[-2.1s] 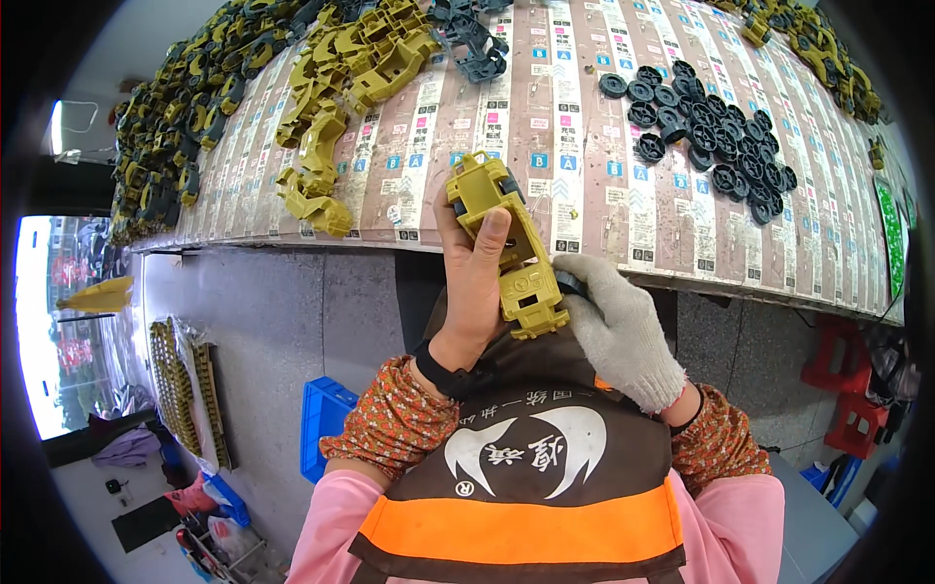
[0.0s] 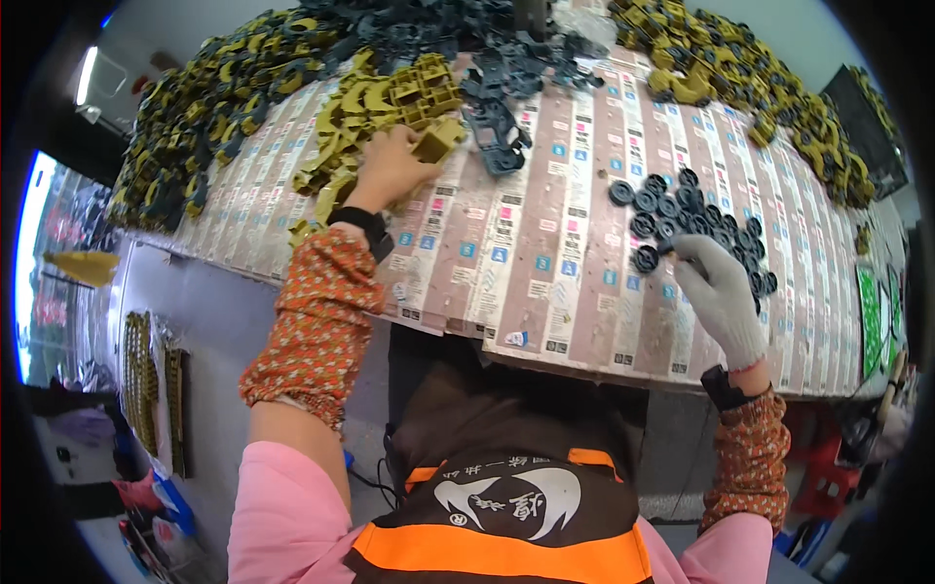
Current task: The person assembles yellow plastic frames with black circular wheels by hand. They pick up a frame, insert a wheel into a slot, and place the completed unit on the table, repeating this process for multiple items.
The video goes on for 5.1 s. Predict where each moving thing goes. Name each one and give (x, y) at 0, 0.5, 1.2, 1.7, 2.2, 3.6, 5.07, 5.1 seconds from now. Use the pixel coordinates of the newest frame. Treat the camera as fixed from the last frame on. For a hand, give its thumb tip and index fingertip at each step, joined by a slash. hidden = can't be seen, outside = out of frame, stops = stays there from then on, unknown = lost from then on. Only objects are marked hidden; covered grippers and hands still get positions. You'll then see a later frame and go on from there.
yellow plastic toy car frame: (430, 146) (460, 252) (512, 369) (536, 380) (515, 358) (486, 344) (544, 383) (550, 388)
black plastic wheel: (621, 193) (614, 186) (553, 318) (544, 313) (537, 309) (490, 288) hidden hidden
black plastic wheel: (644, 258) (644, 258) (644, 258) (644, 258) (643, 261) (542, 368) hidden hidden
left hand: (427, 162)/(409, 137) (446, 221)/(461, 194) (518, 332)/(515, 293) (559, 386)/(529, 321) (523, 319)/(519, 292) (482, 306)/(476, 285) (562, 382)/(554, 301) (562, 386)/(560, 306)
right hand: (686, 266)/(683, 247) (620, 195)/(617, 180) (562, 325)/(552, 290) (566, 370)/(564, 317) (651, 267)/(644, 251) (549, 379)/(548, 355) (583, 373)/(584, 325) (580, 381)/(582, 328)

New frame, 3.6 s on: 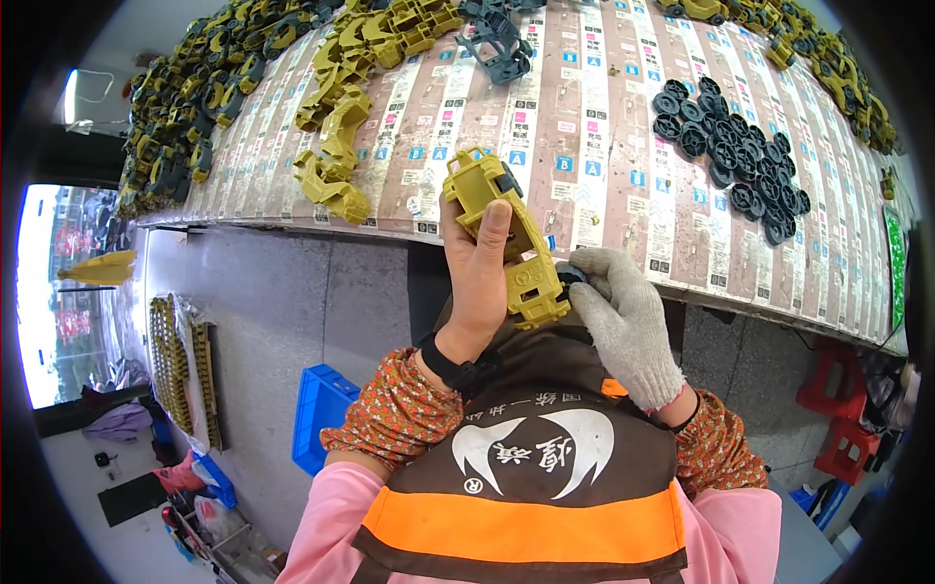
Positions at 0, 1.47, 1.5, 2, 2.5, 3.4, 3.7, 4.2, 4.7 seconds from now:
yellow plastic toy car frame: (507, 241) (567, 279) (572, 284) (626, 246) (583, 265) (581, 310) (581, 309) (581, 311) (602, 323)
black plastic wheel: (787, 226) (787, 226) (787, 226) (787, 226) (789, 227) (635, 249) (628, 258) (621, 276) hidden
left hand: (500, 202)/(492, 186) (595, 289)/(579, 200) (595, 295)/(587, 206) (557, 202)/(594, 177) (535, 186)/(573, 190) (602, 275)/(581, 216) (607, 295)/(577, 223) (605, 313)/(575, 239) (615, 344)/(609, 263)
right hand: (581, 288)/(577, 262) (617, 277)/(615, 221) (615, 285)/(612, 223) (693, 276)/(684, 268) (790, 224)/(796, 226) (634, 265)/(637, 234) (625, 277)/(631, 242) (621, 299)/(621, 259) (645, 323)/(641, 292)

